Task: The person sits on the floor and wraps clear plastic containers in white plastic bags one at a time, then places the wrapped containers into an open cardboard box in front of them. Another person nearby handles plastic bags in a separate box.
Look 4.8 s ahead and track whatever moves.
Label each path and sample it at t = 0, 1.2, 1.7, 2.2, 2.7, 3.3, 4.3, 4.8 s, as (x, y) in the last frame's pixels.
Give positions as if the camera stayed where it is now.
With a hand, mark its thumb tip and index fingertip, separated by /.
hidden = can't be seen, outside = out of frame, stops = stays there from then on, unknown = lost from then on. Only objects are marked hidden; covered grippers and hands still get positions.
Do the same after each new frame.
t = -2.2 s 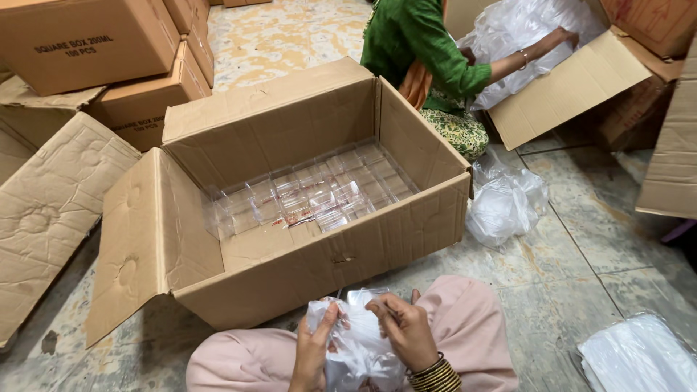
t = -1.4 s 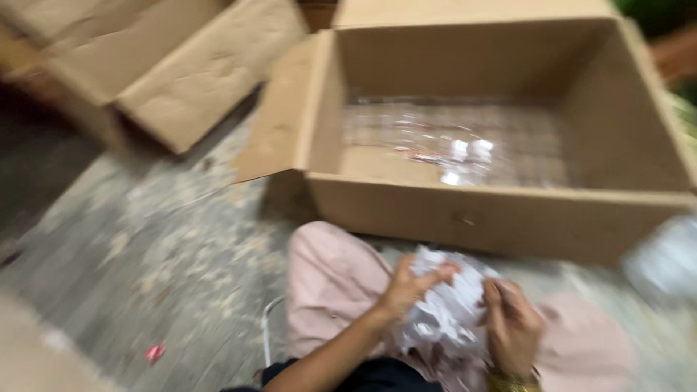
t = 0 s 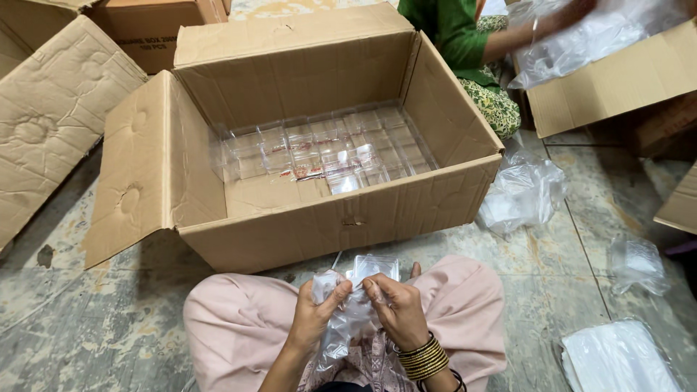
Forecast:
bunch of white plastic bags: (343, 316) (342, 285) (298, 295) (310, 288) (342, 300) (321, 322) (315, 326) (310, 329)
left hand: (348, 285)/(347, 288) (327, 309)/(334, 295) (342, 269)/(338, 258) (358, 265)/(349, 246) (334, 277)/(337, 278) (322, 286)/(325, 289) (299, 292)/(314, 281) (294, 303)/(312, 286)
right hand: (367, 284)/(362, 285) (373, 252)/(367, 252) unknown

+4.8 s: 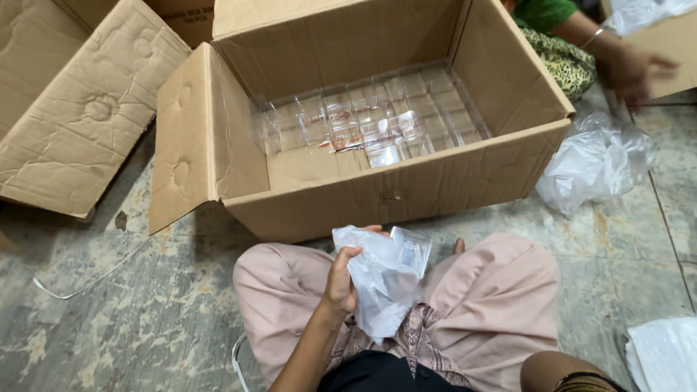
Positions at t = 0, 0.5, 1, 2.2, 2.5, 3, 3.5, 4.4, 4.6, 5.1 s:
bunch of white plastic bags: (380, 281) (386, 286) (389, 287) (381, 297) (377, 305) (374, 312) (376, 329) (369, 327) (333, 288) (368, 302)
thin translucent plastic bag: hidden hidden hidden hidden hidden hidden hidden (414, 309) (396, 303) (387, 282)
left hand: (359, 248)/(379, 229) (367, 254)/(389, 244) (369, 253)/(387, 253) (379, 267)/(377, 263) (380, 271)/(374, 265) (378, 275)/(376, 272) (371, 294)/(377, 295) (382, 303)/(385, 299) (379, 289)/(386, 267) (376, 270)/(372, 254)
right hand: (506, 324)/(556, 263) outside/(540, 311) (414, 263)/(414, 267) (401, 270)/(398, 267) (392, 277)/(392, 278) (392, 277)/(392, 279) (416, 276)/(408, 279) (439, 293)/(430, 289) (417, 308)/(420, 287) (408, 290)/(407, 278)

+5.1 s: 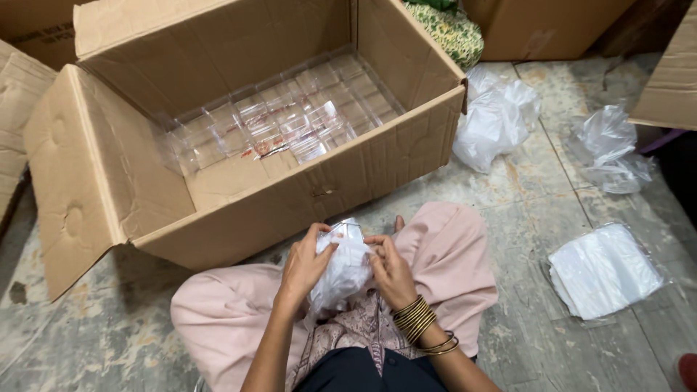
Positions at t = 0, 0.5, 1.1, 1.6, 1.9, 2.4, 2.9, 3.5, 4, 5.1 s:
bunch of white plastic bags: (335, 278) (336, 286) (342, 304) (334, 283) (331, 280) (334, 266) (335, 285) (335, 308) (299, 276) (301, 305)
thin translucent plastic bag: (348, 253) (344, 267) (404, 247) (486, 119) hidden hidden hidden hidden hidden hidden
thin translucent plastic bag: hidden hidden hidden hidden hidden hidden hidden (372, 262) (347, 252) (311, 277)
left hand: (335, 244)/(327, 230) (327, 247)/(327, 246) (348, 252)/(354, 252) (327, 242)/(332, 245) (333, 233)/(333, 241) (315, 231)/(322, 237) (335, 248)/(334, 249) (338, 268)/(343, 265) (333, 249)/(323, 220) (308, 272)/(309, 261)
right hand: (370, 254)/(367, 243) (360, 248)/(349, 239) (436, 219)/(429, 220) (483, 123)/(494, 117) (352, 283)/(348, 249) (368, 245)/(357, 238) (349, 249)/(350, 246) (381, 233)/(377, 235) (365, 245)/(362, 233) (332, 271)/(317, 254)

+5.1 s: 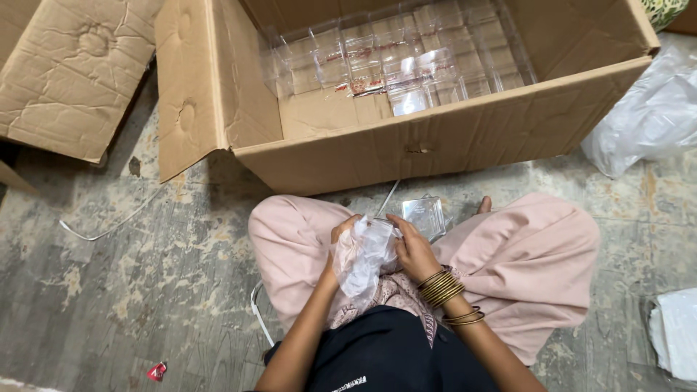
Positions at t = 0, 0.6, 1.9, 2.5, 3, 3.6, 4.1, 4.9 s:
bunch of white plastic bags: (357, 264) (365, 265) (413, 230) (403, 231) (406, 230) (408, 234) (408, 238) (394, 264)
left hand: (374, 232)/(378, 220) (374, 223)/(380, 226) (409, 209)/(410, 205) (399, 195)/(409, 199) (410, 205)/(412, 201) (408, 206)/(408, 201) (408, 207)/(405, 204) (413, 232)/(418, 227)
right hand: (401, 239)/(389, 215) (400, 238)/(394, 223) (478, 189)/(468, 175) (421, 214)/(430, 220) (426, 208)/(427, 199) (431, 205)/(429, 208) (425, 212)/(424, 210) (468, 199)/(462, 199)

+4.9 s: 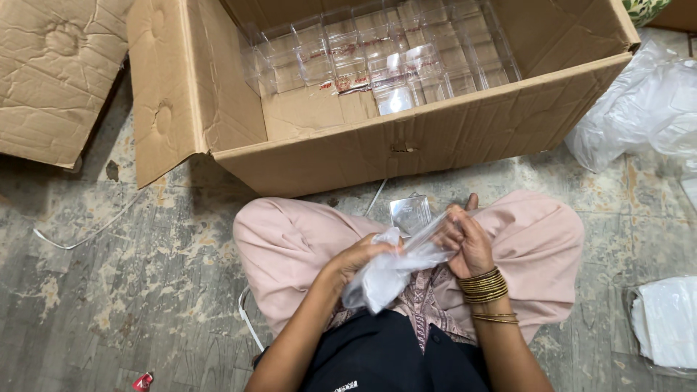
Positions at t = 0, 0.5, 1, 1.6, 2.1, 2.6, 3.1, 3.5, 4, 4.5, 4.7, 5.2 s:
bunch of white plastic bags: (378, 278) (362, 232) (373, 246) (362, 241) (366, 235) (367, 229) (364, 236) (371, 251) (368, 266) (353, 208) (370, 215) (384, 222)
thin translucent plastic bag: (427, 246) (404, 231) (397, 222) (378, 215) (380, 210) (381, 206) (373, 209) (433, 226) (675, 134) outside hidden hidden
clear plastic container: (411, 215) (407, 214) (399, 210) (384, 209) (383, 204) (384, 204) (375, 209) (444, 224) hidden hidden hidden hidden
left hand: (396, 244)/(402, 238) (407, 214)/(401, 198) (386, 207)/(384, 187) (377, 207)/(382, 184) (377, 197)/(381, 180) (380, 188)/(373, 186) (380, 195)/(376, 193) (395, 206)/(393, 203) (374, 228)/(385, 216) (367, 178)/(381, 166) (388, 191)/(396, 185) (395, 191)/(400, 182)
right hand: (454, 209)/(447, 209) (425, 226)/(429, 215) (411, 222)/(419, 204) (397, 214)/(392, 180) (396, 206)/(393, 167) (396, 193)/(388, 181) (388, 204)/(380, 190) (478, 197)/(472, 203) (679, 149)/(684, 146) outside outside (413, 103)/(385, 97)

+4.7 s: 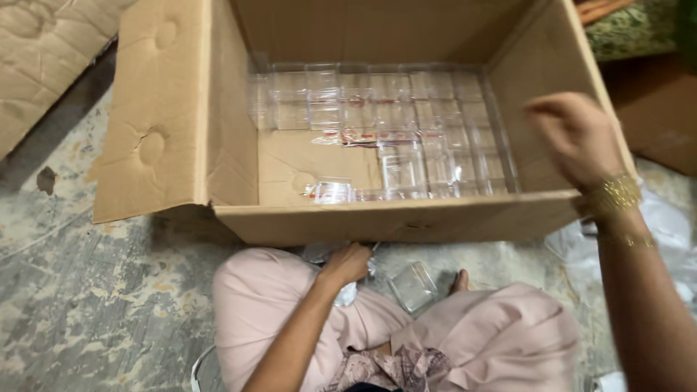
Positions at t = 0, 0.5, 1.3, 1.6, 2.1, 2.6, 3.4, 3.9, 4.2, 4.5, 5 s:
bunch of white plastic bags: (344, 281) (356, 288) (358, 295) (353, 294) (350, 285) (355, 293) (363, 302) stops
stack of clear plastic containers: hidden (369, 202) (369, 202) (367, 206) (423, 190) (420, 286) (414, 297) stops
clear plastic container: hidden hidden hidden hidden hidden hidden (397, 202) (415, 163) (420, 172) (417, 175) (402, 188)
left hand: (366, 260)/(374, 254) (370, 258)/(377, 249) (371, 264)/(380, 253) (372, 253)/(378, 247) (367, 254)/(381, 243) (380, 290)/(391, 290) (383, 276)/(386, 269) (376, 274)/(376, 255) (375, 275)/(377, 258) (377, 275)/(377, 260) (378, 271)/(377, 253)
right hand: (542, 128)/(535, 116) (400, 175)/(374, 162) (384, 175)/(370, 156) (367, 210)/(366, 194) (456, 213)/(412, 158) (430, 287)/(443, 267) (406, 199)/(389, 180) (412, 171)/(412, 151) (415, 171)/(434, 156) (409, 181)/(423, 156) (403, 202)/(389, 180)

